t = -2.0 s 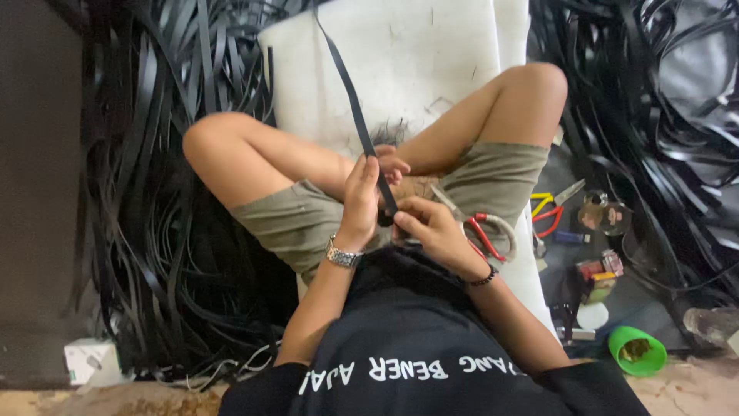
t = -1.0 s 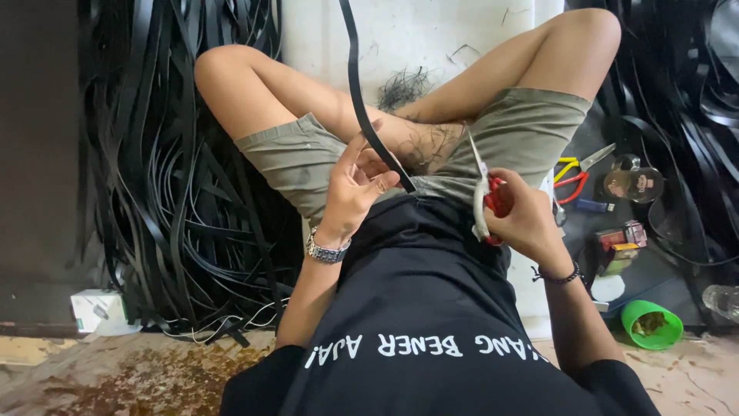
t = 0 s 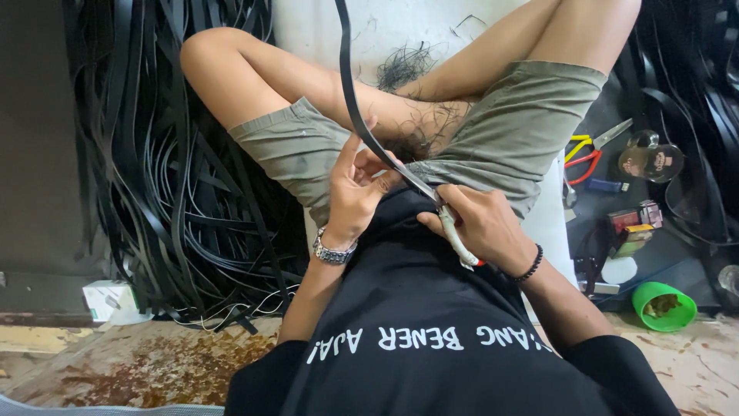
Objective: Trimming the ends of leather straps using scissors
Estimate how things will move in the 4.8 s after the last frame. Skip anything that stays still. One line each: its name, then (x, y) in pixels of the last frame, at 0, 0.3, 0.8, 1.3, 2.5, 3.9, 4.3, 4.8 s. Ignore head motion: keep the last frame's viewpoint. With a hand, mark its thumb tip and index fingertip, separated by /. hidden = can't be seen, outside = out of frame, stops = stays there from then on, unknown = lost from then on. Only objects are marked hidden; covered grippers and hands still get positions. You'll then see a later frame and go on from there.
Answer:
black leather strap: (357, 120) (358, 123) (370, 124) (372, 126) (350, 121) (368, 128) (379, 127) (385, 132)
scissors with red and white handles: (445, 211) (446, 211) (442, 208) (461, 191) (441, 210) (442, 212) (444, 207) (463, 191)
left hand: (401, 173)/(368, 120) (402, 176)/(368, 126) (412, 185)/(382, 133) (413, 186)/(384, 132) (389, 170)/(347, 127) (407, 185)/(370, 141) (416, 188)/(381, 142) (418, 190)/(384, 143)
right hand: (425, 218)/(438, 198) (428, 214)/(441, 204) (425, 210)/(437, 196) (442, 190)/(443, 185) (427, 211)/(433, 197) (442, 205)/(439, 205) (433, 206)/(440, 197) (442, 190)/(443, 187)

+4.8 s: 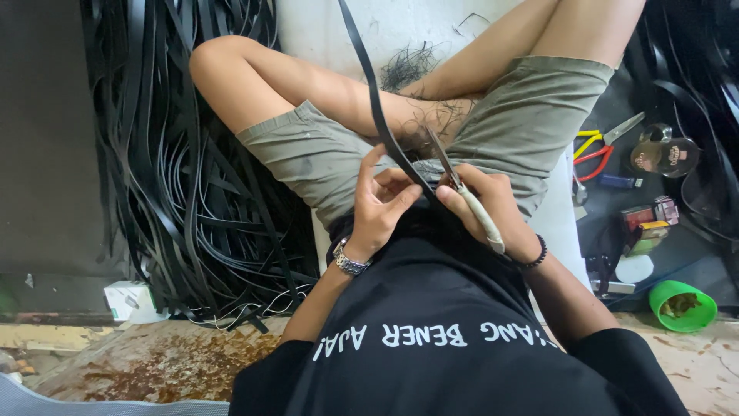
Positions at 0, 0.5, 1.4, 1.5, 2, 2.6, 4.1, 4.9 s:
black leather strap: (385, 133) (414, 137) (352, 131) (344, 132) (357, 135) (359, 141) (371, 144) (361, 145)
scissors with red and white handles: (462, 190) (465, 195) (519, 178) (553, 169) (473, 223) (450, 215) (460, 216) (446, 211)
left hand: (419, 190)/(384, 144) (420, 171)/(412, 145) (380, 162)/(365, 133) (375, 167)/(359, 138) (393, 172)/(373, 146) (400, 176)/(377, 155) (379, 163)/(369, 141) (394, 173)/(372, 153)
right hand: (441, 189)/(442, 186) (442, 195)/(445, 201) (492, 177)/(499, 175) (525, 165)/(529, 163) (460, 225)/(462, 212) (442, 214)/(447, 209) (438, 217)/(445, 213) (447, 200)/(449, 202)

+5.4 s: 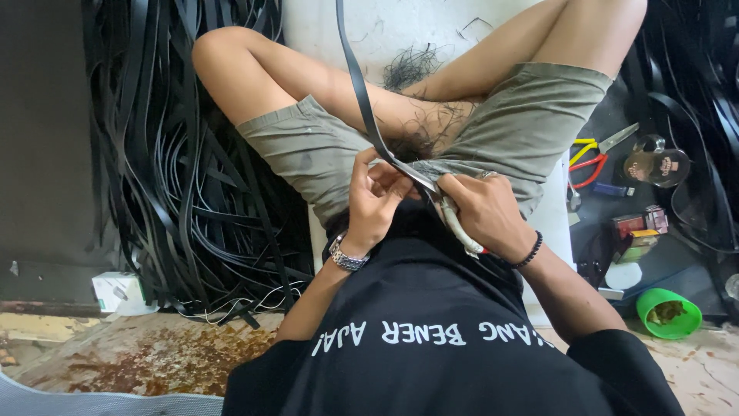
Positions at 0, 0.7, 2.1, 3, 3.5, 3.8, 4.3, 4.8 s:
black leather strap: (379, 142) (382, 143) (359, 136) (380, 142) (387, 145) (390, 144) (369, 138) (376, 142)
scissors with red and white handles: (446, 207) (445, 206) (464, 216) (447, 206) (462, 194) (457, 211) (453, 206) (446, 206)
left hand: (409, 180)/(389, 154) (417, 185)/(398, 160) (382, 157)/(361, 137) (410, 178)/(388, 152) (415, 185)/(394, 153) (398, 167)/(390, 143) (388, 161)/(369, 140) (400, 169)/(378, 141)
right hand: (445, 192)/(447, 199) (444, 197)/(448, 201) (444, 221)/(451, 204) (438, 202)/(446, 199) (441, 193)/(449, 196) (435, 207)/(440, 206) (442, 206)/(449, 191) (439, 202)/(448, 199)

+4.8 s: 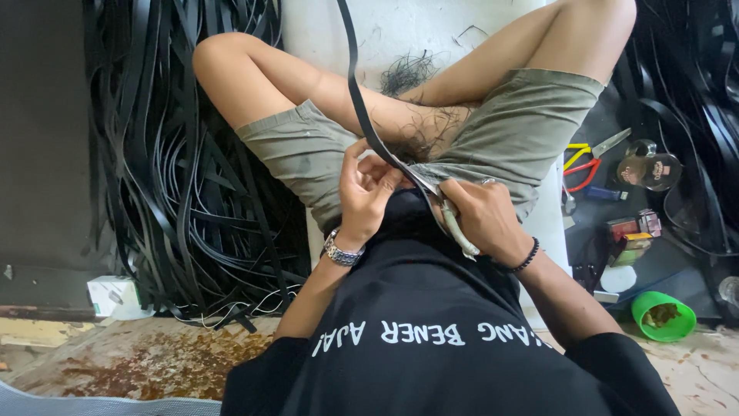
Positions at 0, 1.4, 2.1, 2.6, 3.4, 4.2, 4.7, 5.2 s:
black leather strap: (376, 144) (390, 139) (350, 135) (374, 144) (384, 149) (400, 154) (366, 142) (382, 149)
scissors with red and white handles: (445, 208) (453, 212) (473, 211) (443, 206) (441, 205) (449, 203) (461, 207) (443, 204)
left hand: (399, 171)/(378, 144) (406, 169)/(392, 134) (370, 153)/(338, 121) (400, 170)/(373, 136) (412, 183)/(388, 150) (413, 183)/(399, 151) (376, 156)/(353, 129) (401, 173)/(382, 147)
right hand: (438, 204)/(447, 201) (437, 208)/(441, 207) (459, 213)/(467, 200) (435, 207)/(443, 201) (436, 203)/(443, 199) (431, 204)/(439, 202) (446, 211)/(453, 199) (439, 198)/(441, 196)

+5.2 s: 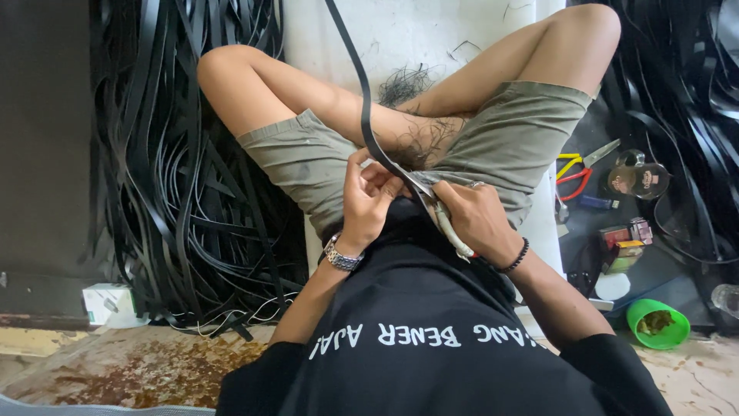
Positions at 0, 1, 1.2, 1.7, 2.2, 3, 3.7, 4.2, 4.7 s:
black leather strap: (380, 156) (398, 162) (388, 164) (376, 154) (385, 159) (401, 164) (376, 154) (384, 161) (393, 164)
scissors with red and white handles: (440, 209) (445, 207) (446, 218) (442, 210) (437, 207) (448, 208) (437, 207) (434, 207) (452, 195)
left hand: (399, 179)/(380, 154) (405, 183)/(397, 158) (380, 159)/(371, 138) (391, 170)/(369, 146) (403, 181)/(387, 158) (404, 179)/(397, 158) (388, 168)/(368, 145) (406, 182)/(389, 159) (412, 188)/(398, 166)
right hand: (436, 204)/(438, 202) (426, 208)/(432, 204) (427, 213)/(433, 213) (431, 210)/(436, 200) (440, 192)/(440, 200) (425, 204)/(434, 204) (425, 210)/(433, 198) (424, 202)/(436, 201) (429, 190)/(442, 198)

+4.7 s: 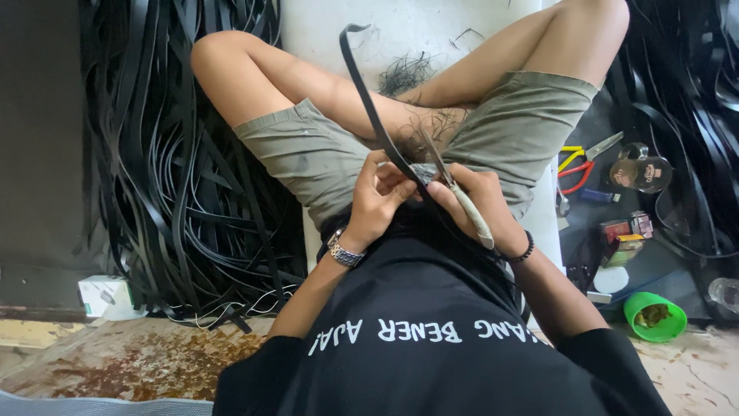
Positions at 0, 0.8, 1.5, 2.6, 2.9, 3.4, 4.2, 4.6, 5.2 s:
black leather strap: (396, 157) (376, 147) (394, 164) (407, 180) (416, 185) (423, 185) (418, 180) stops
scissors with red and white handles: (456, 191) (444, 207) (438, 205) (442, 206) (440, 204) (440, 202) (453, 199) (481, 187) (488, 195)
left hand: (415, 182)/(401, 160) (390, 160)/(363, 127) (414, 185)/(395, 154) (398, 169)/(380, 136) (414, 182)/(399, 147) (423, 189)/(410, 151) (420, 185)/(409, 142) (377, 151)/(366, 118) (376, 151)/(361, 117)
right hand: (433, 185)/(446, 193) (433, 209)/(438, 198) (426, 205)/(441, 200) (443, 196)/(445, 203) (438, 193)/(444, 199) (442, 188)/(444, 195) (431, 198)/(437, 198) (453, 181)/(463, 187) (479, 184)/(481, 179)

